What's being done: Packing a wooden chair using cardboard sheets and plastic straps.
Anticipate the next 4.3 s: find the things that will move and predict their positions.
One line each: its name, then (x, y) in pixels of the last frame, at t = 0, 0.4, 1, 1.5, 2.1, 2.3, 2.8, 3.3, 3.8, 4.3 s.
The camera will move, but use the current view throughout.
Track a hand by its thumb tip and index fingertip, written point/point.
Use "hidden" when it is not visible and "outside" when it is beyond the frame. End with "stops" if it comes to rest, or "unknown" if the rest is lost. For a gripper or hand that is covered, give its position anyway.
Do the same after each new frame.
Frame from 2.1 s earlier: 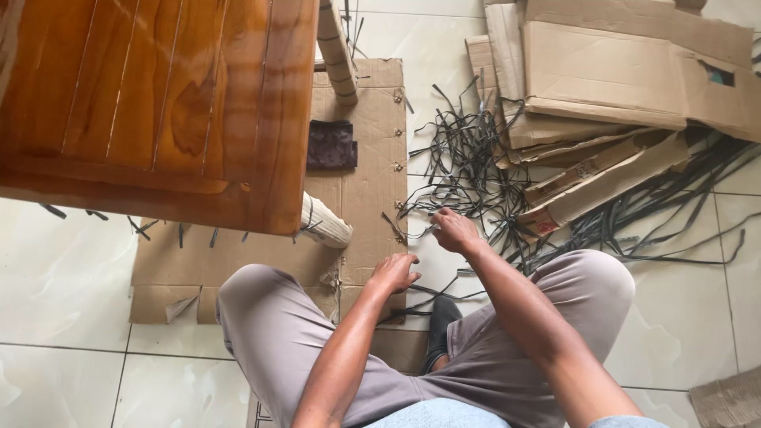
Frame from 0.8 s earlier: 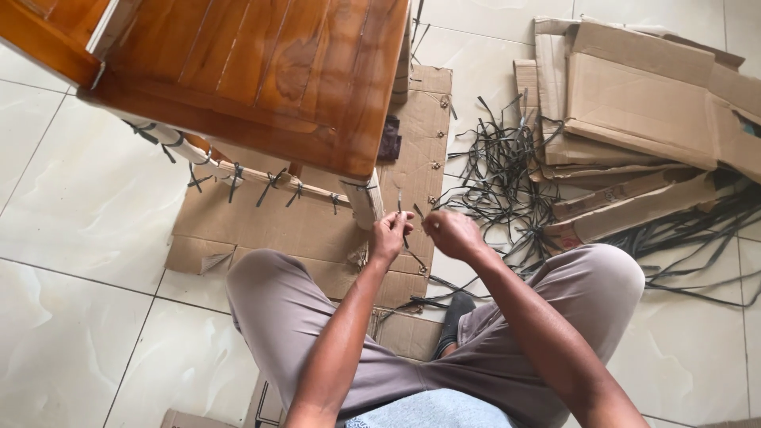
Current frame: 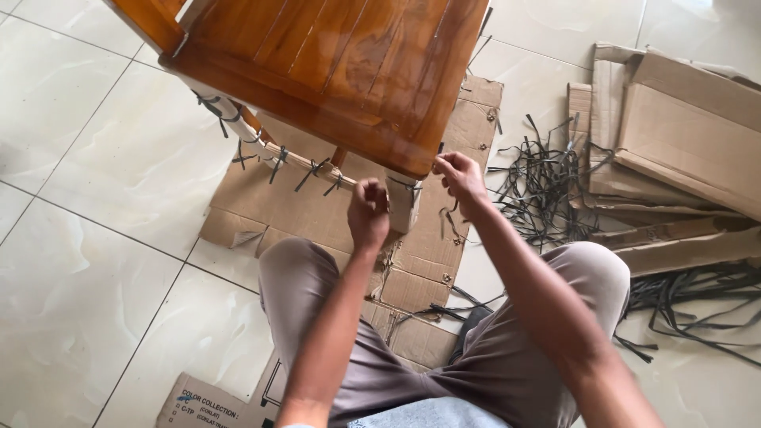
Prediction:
black plastic strap: (407, 185) (402, 188) (397, 183) (410, 209) (408, 225) (410, 231) (407, 226) (402, 221) (400, 219) (402, 209)
left hand: (385, 190)/(381, 185) (382, 174)/(378, 183) (369, 191)/(369, 197) (403, 212)/(403, 215) (412, 216)/(411, 220) (413, 218)/(410, 220) (415, 234)/(415, 226) (408, 234)/(410, 230) (388, 205)/(395, 210) (396, 211)/(397, 212)
right hand: (437, 159)/(436, 160) (423, 153)/(424, 155) (425, 174)/(424, 173) (424, 213)/(422, 208) (413, 241)/(412, 242) (420, 246)/(419, 244) (409, 220)/(411, 218) (411, 221)/(407, 218) (408, 220)/(408, 219) (409, 214)/(408, 207)

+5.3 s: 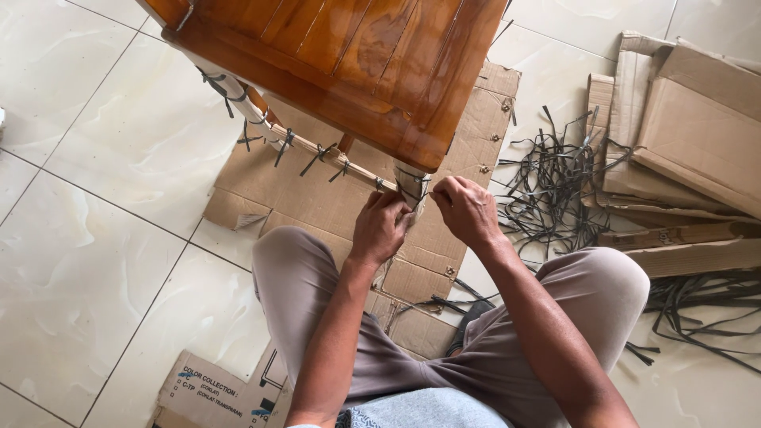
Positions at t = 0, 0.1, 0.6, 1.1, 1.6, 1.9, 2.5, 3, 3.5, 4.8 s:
left hand: (412, 218)/(410, 214) (410, 216)/(408, 213) (396, 206)/(394, 208) (399, 210)/(413, 196) (408, 210)/(411, 207) (408, 194)/(410, 200) (418, 196)/(413, 200) (415, 194)/(414, 201) (409, 199)/(409, 201) (417, 195)/(411, 196)
right hand: (436, 196)/(438, 191) (438, 193)/(440, 189) (440, 189)/(447, 188) (432, 207)/(427, 201) (417, 204)/(414, 201) (416, 203)/(414, 198) (420, 210)/(416, 209) (419, 201)/(424, 201) (417, 207)/(414, 196) (416, 219)/(416, 216)

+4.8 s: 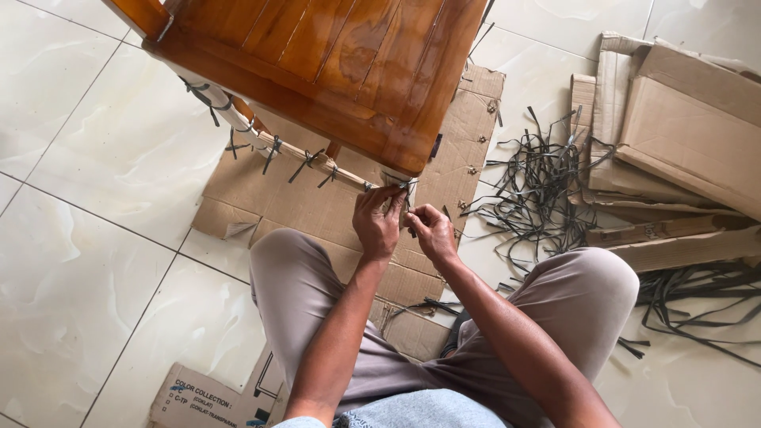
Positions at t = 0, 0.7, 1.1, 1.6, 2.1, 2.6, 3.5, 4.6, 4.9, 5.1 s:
black plastic strap: hidden hidden hidden (498, 217) (473, 231) (447, 241) (430, 220) (405, 184) (408, 185) (419, 187)
left hand: (408, 193)/(402, 194) (402, 208)/(396, 206) (452, 240)/(449, 236) (452, 261)/(451, 256) (451, 257)/(449, 251) (445, 234)/(444, 240) (437, 225)/(437, 229) (379, 180)/(380, 181) (384, 196)/(383, 195) (388, 201)/(389, 200)
right hand: (408, 216)/(409, 214) (415, 226)/(415, 218) (448, 239)/(447, 235) (490, 231)/(495, 224) (483, 233)/(477, 229) (449, 253)/(446, 249) (441, 230)/(441, 232) (425, 174)/(428, 173) (427, 183)/(428, 183) (427, 195)/(428, 196)

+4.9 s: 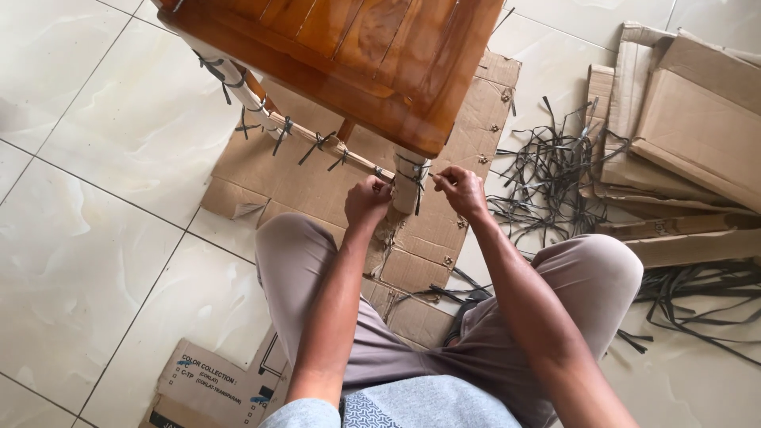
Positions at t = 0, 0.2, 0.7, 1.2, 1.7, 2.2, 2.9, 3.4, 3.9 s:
black plastic strap: (414, 181) (424, 183) (417, 213) (410, 216) (415, 225) (416, 221) (411, 214) (411, 209) (417, 204)
left hand: (390, 191)/(388, 191) (393, 197)/(393, 196) (405, 208)/(402, 210) (412, 212)/(408, 217) (417, 215)/(415, 214) (414, 226)/(418, 217) (409, 223)/(410, 220) (401, 204)/(409, 206) (411, 207)/(409, 208)
right hand: (433, 179)/(434, 179) (433, 191)/(434, 192) (429, 206)/(430, 210) (413, 223)/(412, 221) (417, 231)/(417, 227) (416, 216)/(418, 212) (417, 217)/(413, 212) (416, 214)/(415, 213) (422, 209)/(421, 206)

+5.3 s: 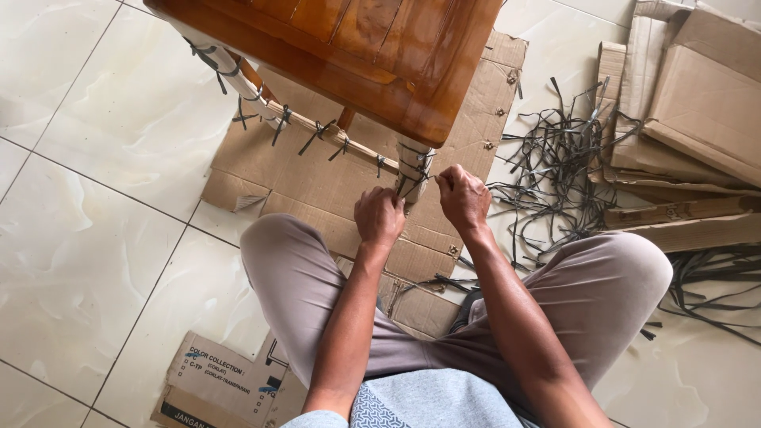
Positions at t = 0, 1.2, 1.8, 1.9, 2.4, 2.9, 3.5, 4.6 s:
left hand: (403, 200)/(396, 204) (415, 185)/(418, 190) (412, 193)/(415, 190) (416, 199)/(416, 196) (423, 211)/(424, 211) (419, 196)/(415, 196) stops
right hand: (438, 180)/(443, 179) (436, 177)/(435, 172) (429, 193)/(429, 190) (425, 195)/(425, 193) (423, 192)/(420, 193) (420, 197)/(419, 193) (420, 203)/(419, 195) (418, 188)/(420, 185)

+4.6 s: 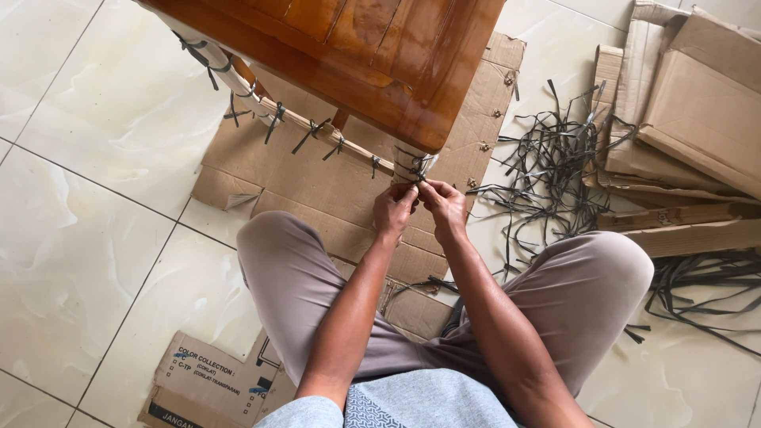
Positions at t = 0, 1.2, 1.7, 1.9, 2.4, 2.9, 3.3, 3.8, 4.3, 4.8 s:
black plastic strap: hidden hidden hidden hidden hidden hidden hidden (474, 215) (467, 213) (431, 205)
left hand: (416, 190)/(415, 189) (417, 190)/(417, 184) (412, 187)/(411, 184) (411, 188)/(411, 184) (409, 183)/(409, 181) (413, 184)/(412, 183) (430, 205)/(426, 203) (453, 236)/(452, 231) (454, 235)/(452, 231) (440, 217)/(437, 220)
right hand: (421, 183)/(423, 181) (421, 184)/(417, 184) (411, 198)/(419, 183) (413, 197)/(419, 186) (418, 195)/(421, 192) (419, 201)/(420, 195) (425, 219)/(428, 212) (465, 232)/(477, 225) (473, 225)/(473, 217) (448, 230)/(448, 227)

